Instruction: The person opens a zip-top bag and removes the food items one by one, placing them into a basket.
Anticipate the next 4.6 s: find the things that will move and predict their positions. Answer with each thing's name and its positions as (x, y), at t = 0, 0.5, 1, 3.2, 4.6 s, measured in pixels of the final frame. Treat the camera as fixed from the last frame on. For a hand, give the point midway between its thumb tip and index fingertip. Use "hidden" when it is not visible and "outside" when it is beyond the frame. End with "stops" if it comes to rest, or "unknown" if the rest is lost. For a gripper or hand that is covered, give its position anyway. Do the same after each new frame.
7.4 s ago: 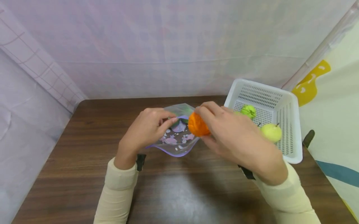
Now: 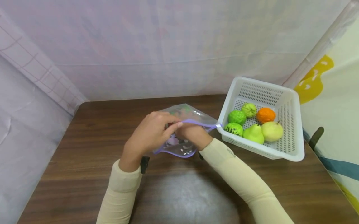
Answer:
dark green lime: (187, 111) (187, 111) hidden hidden (178, 151)

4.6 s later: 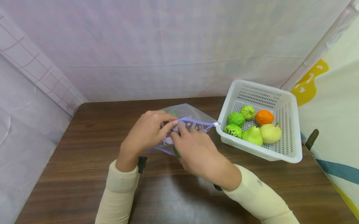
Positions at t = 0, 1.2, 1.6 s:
dark green lime: (178, 151) (209, 114) (225, 102)
right hand: (176, 146) (204, 114) (219, 103)

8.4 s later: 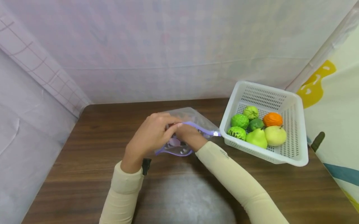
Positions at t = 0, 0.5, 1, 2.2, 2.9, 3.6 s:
dark green lime: hidden hidden hidden (172, 153) (174, 157) (194, 126)

